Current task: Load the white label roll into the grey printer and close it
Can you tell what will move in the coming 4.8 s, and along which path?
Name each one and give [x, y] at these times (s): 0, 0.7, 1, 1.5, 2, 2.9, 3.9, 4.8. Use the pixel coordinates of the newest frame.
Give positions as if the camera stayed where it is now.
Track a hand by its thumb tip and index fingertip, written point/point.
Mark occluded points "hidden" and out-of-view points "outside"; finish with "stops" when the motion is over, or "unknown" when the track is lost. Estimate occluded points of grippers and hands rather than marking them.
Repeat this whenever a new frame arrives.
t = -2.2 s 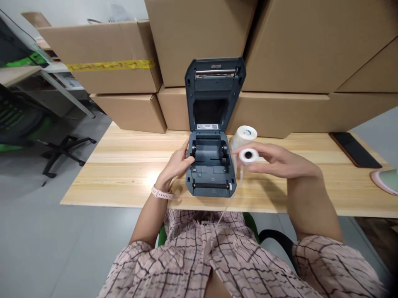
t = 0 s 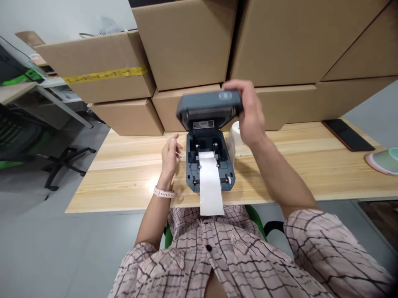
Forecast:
grey label printer: [208, 141] [209, 159] [210, 159] [208, 159] [209, 159] [207, 143] stops
small white label roll: [206, 156] [206, 156] [206, 156] [206, 156] [206, 156] [206, 156] [267, 146] [262, 149]
left hand: [174, 138]/[180, 137] [198, 168]/[185, 151] [194, 194]/[197, 212] [212, 201]/[203, 215] [179, 187]/[186, 189] [198, 155]/[188, 142] [193, 158]/[192, 139] [194, 158]/[191, 140]
right hand: [244, 88]/[219, 92] [222, 171]/[210, 161] [222, 171]/[214, 162] [217, 172]/[209, 168] [222, 191]/[225, 160] [216, 115]/[211, 103] [267, 151]/[256, 145] [236, 134]/[232, 124]

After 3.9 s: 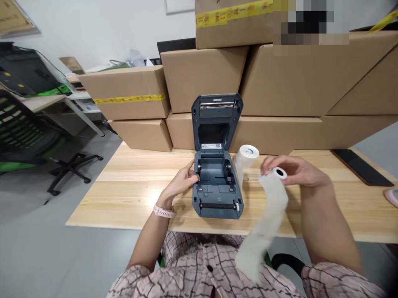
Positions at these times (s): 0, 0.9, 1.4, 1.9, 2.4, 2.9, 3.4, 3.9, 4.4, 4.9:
grey label printer: [215, 163] [216, 162] [214, 153] [213, 157] [214, 156] [214, 157] [215, 159] [217, 180] stops
large white label roll: [247, 156] [246, 154] [214, 168] [214, 171] stops
left hand: [201, 178]/[200, 158] [201, 177]/[198, 159] [201, 177]/[198, 159] [202, 177]/[198, 158] [204, 176]/[198, 159] [205, 176]/[198, 159] [180, 157]/[187, 157] [204, 188]/[189, 168] [202, 199]/[189, 180] [219, 223]/[216, 236]
right hand: [278, 180]/[266, 172] [245, 157]/[240, 147] [210, 183]/[204, 166] [215, 211]/[204, 194] [210, 225]/[203, 201] [219, 255]/[203, 201] [259, 95]/[231, 97] [237, 198]/[222, 183] [236, 201]/[221, 187] [233, 201]/[218, 190]

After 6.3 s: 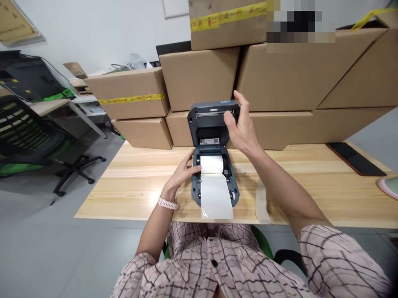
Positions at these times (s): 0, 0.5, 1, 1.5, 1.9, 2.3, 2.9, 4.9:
small white label roll: [266, 165] [266, 165] [266, 165] [266, 165] [267, 165] [228, 168] [210, 172] [212, 171]
large white label roll: [211, 165] [210, 163] [227, 155] [245, 151] stops
left hand: [201, 165]/[195, 148] [197, 171]/[196, 154] [196, 171]/[200, 154] [196, 171]/[199, 154] [196, 171]/[199, 154] [196, 171]/[199, 153] [198, 171]/[198, 154] [195, 161]/[190, 152]
right hand: [224, 111]/[231, 89] [207, 167]/[197, 147] [231, 169]/[212, 135] [244, 157]/[238, 136] [267, 167]/[259, 152] [226, 174]/[215, 163] [211, 185]/[204, 182] [244, 87]/[222, 95]

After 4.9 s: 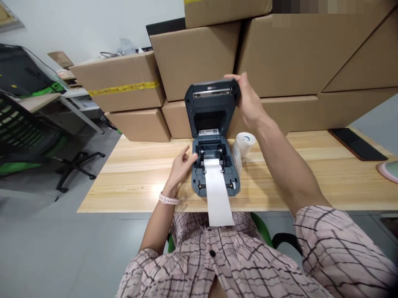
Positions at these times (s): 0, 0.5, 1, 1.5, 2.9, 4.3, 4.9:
grey label printer: [213, 147] [213, 164] [213, 165] [213, 165] [212, 141] [212, 148] [210, 139]
small white label roll: [212, 163] hidden hidden hidden [212, 160] [264, 153] [264, 153]
large white label roll: [244, 144] [244, 144] [244, 144] [244, 144] [244, 144] [240, 142] [211, 154]
left hand: [195, 153]/[189, 145] [206, 170]/[190, 151] [197, 198]/[191, 182] [212, 209]/[220, 210] [200, 161]/[200, 148] stops
right hand: [245, 70]/[221, 80] [228, 173]/[215, 165] [229, 173]/[215, 167] [222, 178]/[213, 171] [210, 160]/[208, 162] [241, 148]/[233, 136] [212, 165]/[207, 151]

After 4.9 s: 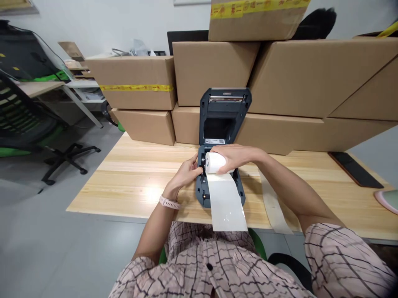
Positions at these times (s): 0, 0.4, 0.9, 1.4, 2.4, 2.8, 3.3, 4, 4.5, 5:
grey label printer: [218, 148] [218, 149] [218, 151] [218, 151] [219, 152] [222, 174] [220, 174] [222, 175] [221, 173] [226, 167]
large white label roll: [216, 163] [215, 165] [217, 163] [217, 164] [223, 170] stops
left hand: [204, 171]/[208, 157] [203, 170]/[207, 157] [204, 169]/[206, 155] [204, 168]/[204, 154] [197, 164]/[191, 153] [204, 172]/[191, 151] [209, 179]/[196, 160] [214, 210]/[210, 225] [206, 201]/[194, 175] [196, 169]/[196, 150]
right hand: [218, 174]/[213, 160] [213, 175]/[207, 162] [217, 231]/[207, 195] [216, 234]/[206, 195] [263, 75]/[238, 81] [239, 197]/[225, 178] [237, 198]/[224, 180] [232, 198]/[220, 180] [245, 199]/[247, 175] [250, 172]/[253, 141]

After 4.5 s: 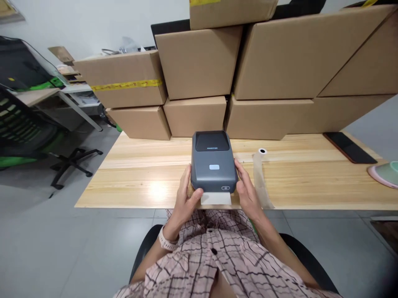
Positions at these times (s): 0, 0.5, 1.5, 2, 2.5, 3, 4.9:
grey label printer: [213, 161] [214, 153] [211, 139] [212, 147] stops
small white label roll: [262, 153] [262, 153] [262, 153] [262, 153] [261, 154] [208, 157] [211, 161]
large white label roll: [210, 155] [210, 155] [209, 155] [251, 136] [242, 143] stops
left hand: [201, 188]/[188, 166] [187, 158]/[187, 141] [195, 161]/[197, 146] [195, 162]/[196, 144] [195, 162]/[196, 144] [195, 161]/[195, 145] [194, 160]/[187, 151]
right hand: [235, 183]/[237, 160] [235, 156]/[238, 127] [208, 164]/[195, 141] [247, 145]/[242, 123] [260, 159]/[253, 146] [207, 160]/[206, 159] [250, 86]/[227, 83]

